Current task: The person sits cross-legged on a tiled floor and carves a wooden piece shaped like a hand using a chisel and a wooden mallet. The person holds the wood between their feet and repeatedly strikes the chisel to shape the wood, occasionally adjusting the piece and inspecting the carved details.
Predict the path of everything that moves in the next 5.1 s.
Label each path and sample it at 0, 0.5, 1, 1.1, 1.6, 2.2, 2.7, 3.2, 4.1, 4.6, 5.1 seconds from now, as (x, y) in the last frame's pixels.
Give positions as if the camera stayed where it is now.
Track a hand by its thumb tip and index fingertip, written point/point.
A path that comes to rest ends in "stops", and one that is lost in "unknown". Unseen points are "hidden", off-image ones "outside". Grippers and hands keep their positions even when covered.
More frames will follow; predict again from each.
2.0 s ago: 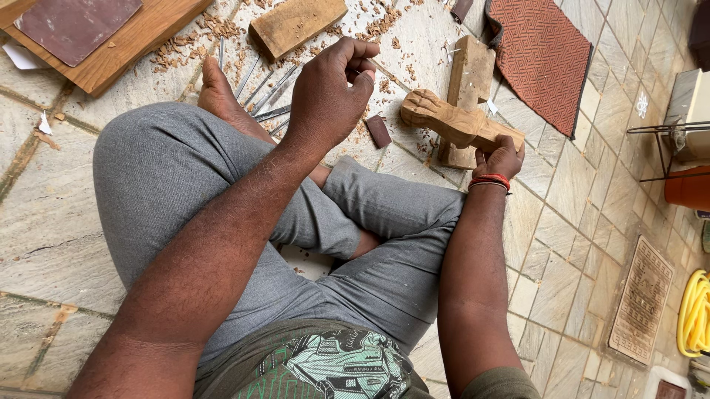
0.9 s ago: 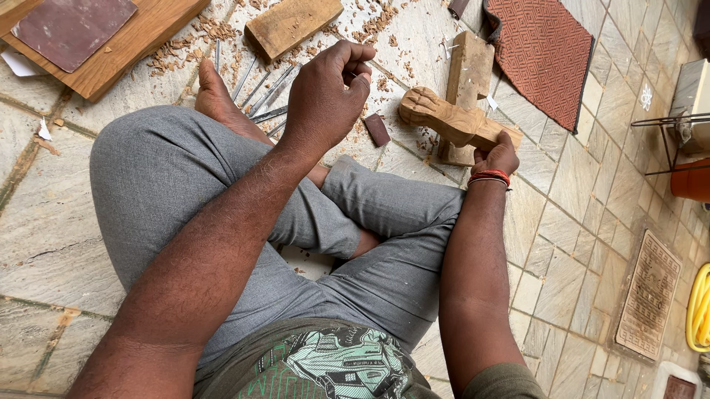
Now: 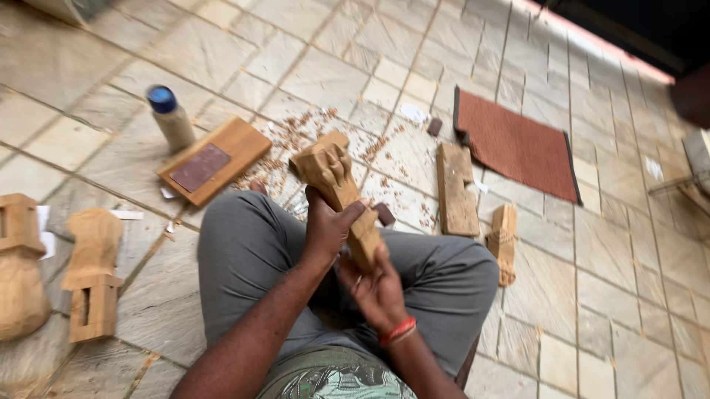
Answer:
carved wooden paw-shaped piece: (341, 199) (365, 188) (351, 222) (348, 219) (341, 260) stops
dark flat steel chisel: (285, 242) (285, 242) (285, 242) (285, 242) (285, 242) (285, 242) (285, 242) (328, 196) (359, 221) stops
dark wooden mallet club: hidden (481, 378) (481, 378) (481, 378) (481, 378) (481, 378) (503, 340) (523, 306) (436, 222) (418, 209) (406, 202)
left hand: (363, 201)/(331, 176) (366, 200)/(349, 167) (349, 230)/(332, 214) (344, 233)/(328, 224) (339, 272)/(323, 272) (279, 226)/(288, 226) (281, 255)/(275, 242) (333, 216)/(327, 217) (360, 228)/(357, 222) stops
right hand: (381, 250)/(359, 241) (341, 295)/(332, 290) (352, 292)/(344, 285) (352, 292)/(343, 286) (366, 290)/(356, 287) (504, 316)/(503, 314) outside (501, 348)/(508, 340) (435, 269)/(435, 263) (425, 239)/(424, 238) (409, 226)/(416, 212)

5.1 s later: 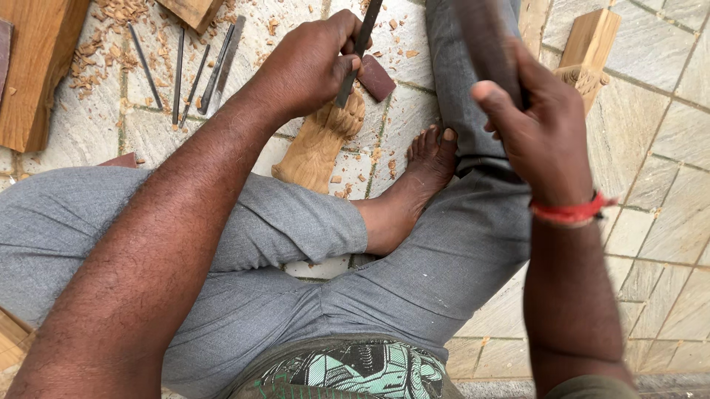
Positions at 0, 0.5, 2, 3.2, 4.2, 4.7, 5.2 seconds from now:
dark flat steel chisel: (359, 50) (365, 50) (345, 67) (355, 62) (352, 71) (351, 78) (332, 103)
dark wooden mallet club: (490, 50) (499, 42) (466, 82) (459, 73) (444, 57) (400, 64) (385, 88)
left hand: (363, 63)/(357, 43) (360, 69)/(355, 52) (337, 82)/(334, 62) (349, 79)/(348, 65) (345, 88)/(343, 81) (343, 91)/(339, 90) (325, 112)/(325, 101)
right hand: (474, 91)/(497, 41) (479, 90)/(509, 24) (456, 180)/(507, 113) (459, 116)/(490, 51) (437, 148)/(489, 69) (429, 161)/(475, 86) (426, 185)/(455, 110)

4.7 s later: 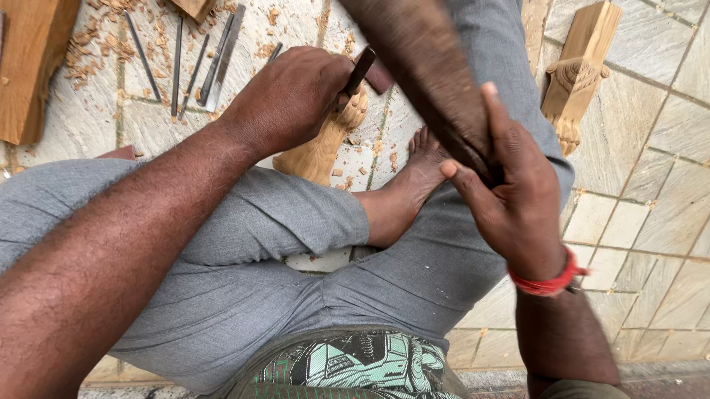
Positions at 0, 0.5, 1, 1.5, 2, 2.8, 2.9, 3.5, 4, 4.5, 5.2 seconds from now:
dark flat steel chisel: (357, 75) (332, 99) (327, 45) (344, 48) (360, 57) (363, 63) (362, 76) (345, 44) (351, 55) (354, 59) (363, 60)
dark wooden mallet club: (422, 72) (386, 92) (469, 85) (464, 55) (441, 66) (464, 76) (418, 82) (482, 94) (491, 88) (478, 81) (454, 73)
left hand: (347, 87)/(343, 86) (326, 108)/(326, 96) (339, 75)/(323, 46) (349, 78)/(336, 46) (357, 84)/(347, 62) (353, 90)/(345, 72) (352, 95)/(351, 72) (344, 65)/(346, 45) (353, 67)/(354, 50) (355, 68)/(356, 61) (352, 78)/(354, 65)
right hand: (437, 163)/(489, 89) (432, 187)/(465, 112) (460, 173)/(516, 105) (469, 120)/(510, 27) (456, 133)/(498, 56) (448, 159)/(508, 90) (443, 173)/(486, 99) (464, 167)/(511, 100) (469, 149)/(516, 82) (458, 126)/(497, 56) (448, 129)/(485, 50)

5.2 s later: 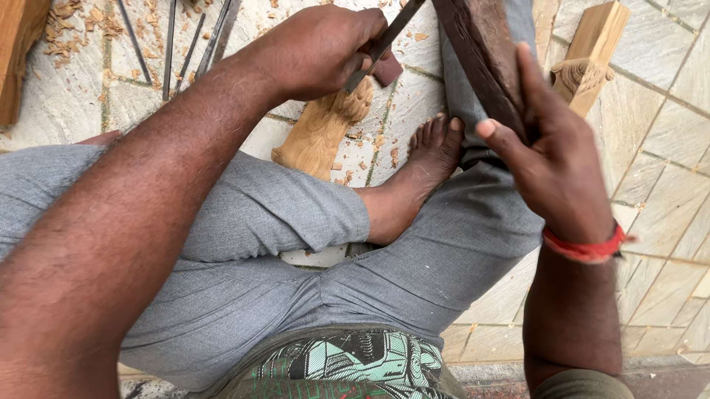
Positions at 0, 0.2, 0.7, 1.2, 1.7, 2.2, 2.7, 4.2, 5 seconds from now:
dark flat steel chisel: (384, 42) (382, 41) (381, 43) (346, 35) (361, 40) (373, 41) (391, 31) (372, 46) (367, 22)
dark wooden mallet club: (486, 61) (508, 60) (503, 63) (512, 80) (526, 70) (484, 55) (474, 59) (478, 68) (525, 81)
left hand: (372, 61)/(374, 47) (375, 61)/(374, 56) (370, 69)/(367, 51) (350, 60)/(344, 28) (362, 57)/(358, 8) (365, 60)/(367, 25) (362, 66)/(366, 39) (355, 61)/(356, 48) (360, 51)/(359, 33)
right hand: (474, 121)/(522, 38) (488, 123)/(543, 43) (472, 132)/(534, 43) (488, 145)/(546, 71) (498, 120)/(555, 37) (471, 115)/(523, 17) (474, 125)/(544, 28) (466, 172)/(527, 97) (495, 137)/(516, 96)

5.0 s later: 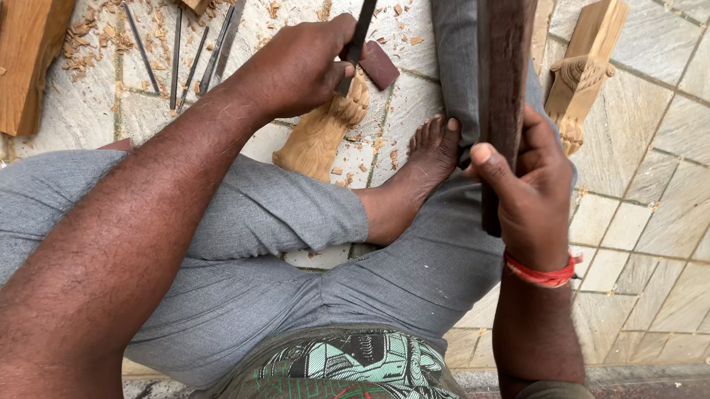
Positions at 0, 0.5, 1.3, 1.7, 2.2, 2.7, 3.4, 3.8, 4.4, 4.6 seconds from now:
dark flat steel chisel: (357, 42) (369, 53) (363, 58) (362, 68) (356, 59) (348, 39) (371, 51) (362, 57) (350, 73) (356, 72)
dark wooden mallet club: (505, 94) (493, 70) (459, 61) (427, 68) (435, 79) (467, 69) (472, 65) (423, 60) (395, 77) (393, 74)
left hand: (351, 69)/(350, 52) (352, 75)/(350, 63) (352, 77)/(354, 72) (334, 85)/(358, 62) (331, 80)/(339, 69) (339, 67)/(347, 60) (354, 77)/(356, 68) (348, 75)/(356, 66) (342, 83)/(359, 76) (346, 83)/(357, 73)
right hand: (479, 147)/(499, 108) (450, 124)/(505, 43) (429, 142)/(481, 68) (417, 155)/(470, 87) (418, 175)/(470, 103) (437, 160)/(489, 94) (446, 133)/(497, 60) (426, 147)/(465, 67) (405, 166)/(446, 89) (407, 164)/(445, 83)

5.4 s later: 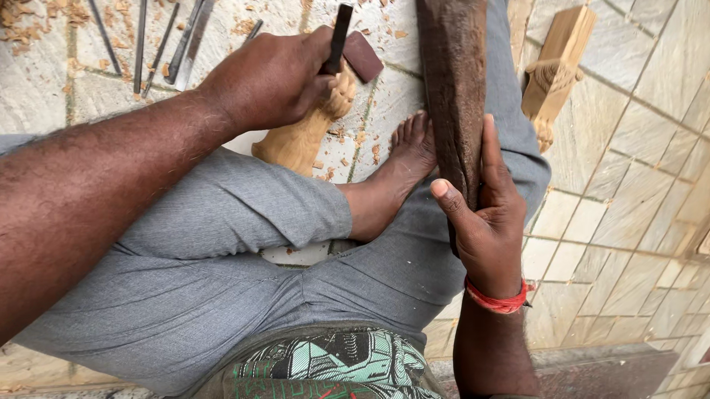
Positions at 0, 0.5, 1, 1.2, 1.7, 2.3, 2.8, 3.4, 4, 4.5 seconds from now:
dark flat steel chisel: (336, 47) (344, 75) (331, 41) (332, 44) (335, 52) (342, 63) (341, 84) (308, 1) (337, 29) (343, 37)
dark wooden mallet club: (455, 100) (407, 85) (473, 110) (479, 106) (443, 91) (436, 96) (414, 89) (501, 130) (483, 121) (476, 117)
left hand: (332, 83)/(327, 56) (332, 88)/(333, 70) (336, 68)/(329, 40) (337, 65)/(334, 38) (335, 76)/(332, 44) (332, 88)/(331, 55) (333, 91)/(354, 54) (316, 31)/outside (334, 64)/(339, 36) (338, 62)/(337, 48)
right hand: (436, 185)/(486, 119) (417, 181)/(474, 114) (454, 181)/(526, 116) (454, 166)/(533, 99) (439, 154)/(501, 81) (429, 168)/(488, 97) (415, 181)/(480, 119) (458, 193)/(504, 136) (448, 185)/(492, 127) (440, 182)/(485, 123)

